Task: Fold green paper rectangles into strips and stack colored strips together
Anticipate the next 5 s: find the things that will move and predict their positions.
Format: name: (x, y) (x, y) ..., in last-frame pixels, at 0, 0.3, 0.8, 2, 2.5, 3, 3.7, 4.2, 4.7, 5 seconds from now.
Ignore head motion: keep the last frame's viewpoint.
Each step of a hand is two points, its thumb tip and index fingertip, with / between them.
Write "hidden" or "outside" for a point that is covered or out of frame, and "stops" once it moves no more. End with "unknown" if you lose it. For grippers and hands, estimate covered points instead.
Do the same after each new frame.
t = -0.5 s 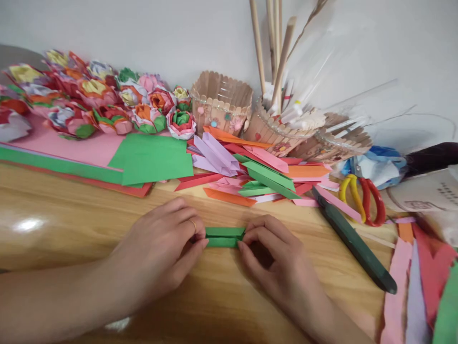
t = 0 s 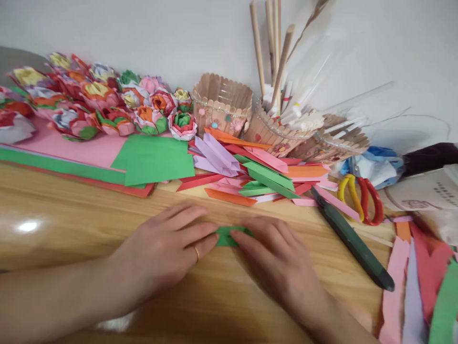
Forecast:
green folded paper strip: (226, 236) (222, 236) (222, 235) (222, 238) (221, 238) (223, 237) (219, 235) (227, 259) (233, 262) (236, 253)
left hand: (206, 237)/(218, 235) (204, 261)/(216, 240) (206, 257)/(215, 245) (214, 240)/(207, 245) (208, 228)/(204, 236) (207, 229)/(207, 233) (211, 236)/(209, 234) (220, 253)/(219, 255) (207, 255)/(229, 265) (209, 257)/(233, 263)
right hand: (245, 244)/(234, 232) (236, 266)/(226, 240) (233, 329)/(219, 240) (235, 242)/(230, 247) (235, 232)/(232, 238) (242, 228)/(237, 234) (235, 236)/(233, 240) (231, 264)/(229, 267) (256, 270)/(243, 266) (265, 260)/(251, 258)

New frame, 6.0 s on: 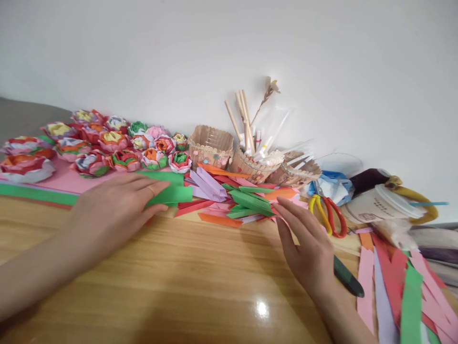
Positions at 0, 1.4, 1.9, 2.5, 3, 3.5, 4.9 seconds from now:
green paper rectangle: (166, 189) (215, 260) (215, 259) (224, 250) (222, 250) (207, 254) (221, 263)
left hand: (169, 205)/(167, 189) (196, 251)/(196, 257) (196, 246)/(192, 255) (205, 273)/(217, 257) (199, 281)/(213, 258) (174, 312)/(187, 272) (216, 255)/(215, 257)
right hand: (279, 221)/(270, 205) (234, 256)/(235, 257) (235, 255)/(237, 253) (242, 256)/(236, 256) outside/(210, 261) (234, 318)/(225, 254) (239, 301)/(218, 292)

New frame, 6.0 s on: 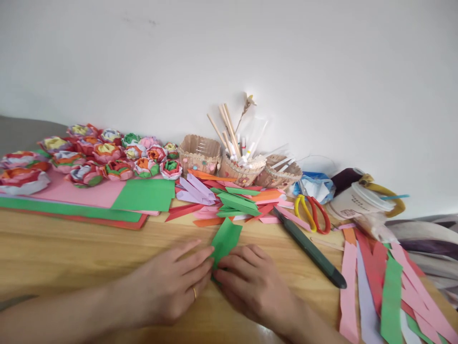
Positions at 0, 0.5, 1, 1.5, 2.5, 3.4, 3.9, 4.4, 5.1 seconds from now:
green paper rectangle: (225, 244) (226, 246) (220, 249) (220, 248) (221, 245) (218, 288) (223, 287) (223, 288) (220, 291)
left hand: (206, 287)/(212, 274) (205, 301)/(211, 289) unknown
right hand: (221, 275)/(214, 275) (219, 280)/(218, 278) (221, 270)/(219, 276) (221, 265)/(220, 273) (221, 265)/(220, 273) (218, 281)/(203, 265) (228, 251)/(223, 247) (223, 249)/(220, 250) (221, 263)/(217, 263)

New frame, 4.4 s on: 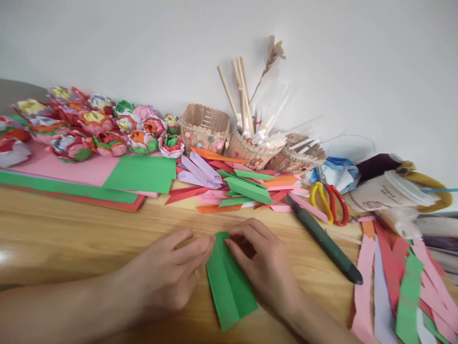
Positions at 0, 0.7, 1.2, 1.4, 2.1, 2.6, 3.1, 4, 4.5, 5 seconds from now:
green paper rectangle: (229, 281) (226, 285) (226, 286) (227, 286) (227, 285) (221, 274) (226, 247) (224, 241) (226, 238) (224, 272)
left hand: (209, 267)/(206, 259) (209, 264)/(216, 252) (211, 262)/(219, 249) (210, 258)/(218, 250) (209, 257)/(217, 249) (206, 255)/(219, 246) (207, 280)/(205, 283) (204, 273)/(207, 284) (210, 276)/(207, 281) (209, 262)/(206, 263)
right hand: (230, 238)/(226, 239) (228, 254)/(223, 252) (229, 257)/(222, 255) (228, 257)/(221, 255) (238, 257)/(224, 246) (237, 278)/(233, 289) (230, 272)/(228, 275) (231, 258)/(229, 267) (232, 257)/(231, 266) (230, 285)/(214, 277)

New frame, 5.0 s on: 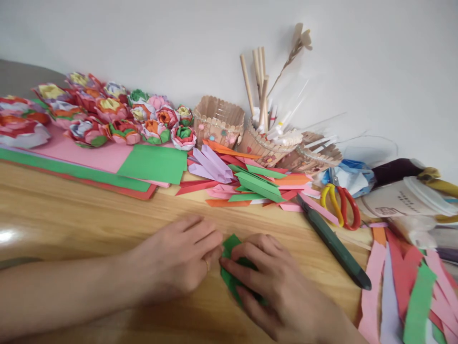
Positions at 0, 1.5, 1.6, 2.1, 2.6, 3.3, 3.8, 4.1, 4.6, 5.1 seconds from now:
green paper rectangle: (233, 266) (230, 275) (231, 276) (230, 279) (232, 276) (231, 241) (228, 230) stops
left hand: (219, 255)/(214, 256) (225, 236)/(216, 239) (225, 235)/(215, 240) (229, 238)/(219, 239) (230, 235)/(219, 235) (216, 230)/(207, 229) (212, 242)/(210, 244) (211, 239)/(207, 244) (212, 232)/(210, 240) (214, 225)/(207, 235)
right hand: (239, 279)/(222, 270) (239, 252)/(230, 249) (238, 253)/(230, 250) (237, 255)/(231, 258) (240, 256)/(232, 255) (263, 255)/(256, 254) (251, 242)/(241, 233) (246, 244)/(244, 241) (245, 238)/(241, 245) (245, 235)/(242, 242)

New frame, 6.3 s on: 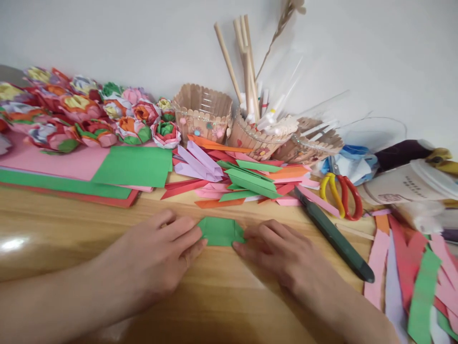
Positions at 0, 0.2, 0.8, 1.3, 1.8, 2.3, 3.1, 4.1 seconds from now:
green paper rectangle: (220, 231) (219, 233) (210, 247) (213, 249) (221, 248) (221, 243) (224, 236) (221, 237)
right hand: (253, 258)/(233, 254) (263, 258)/(234, 252) (227, 315)/(199, 298) (235, 258)/(218, 238) (241, 255)/(233, 249) (239, 261)/(234, 252) (243, 240)/(243, 251) (228, 271)/(222, 236)

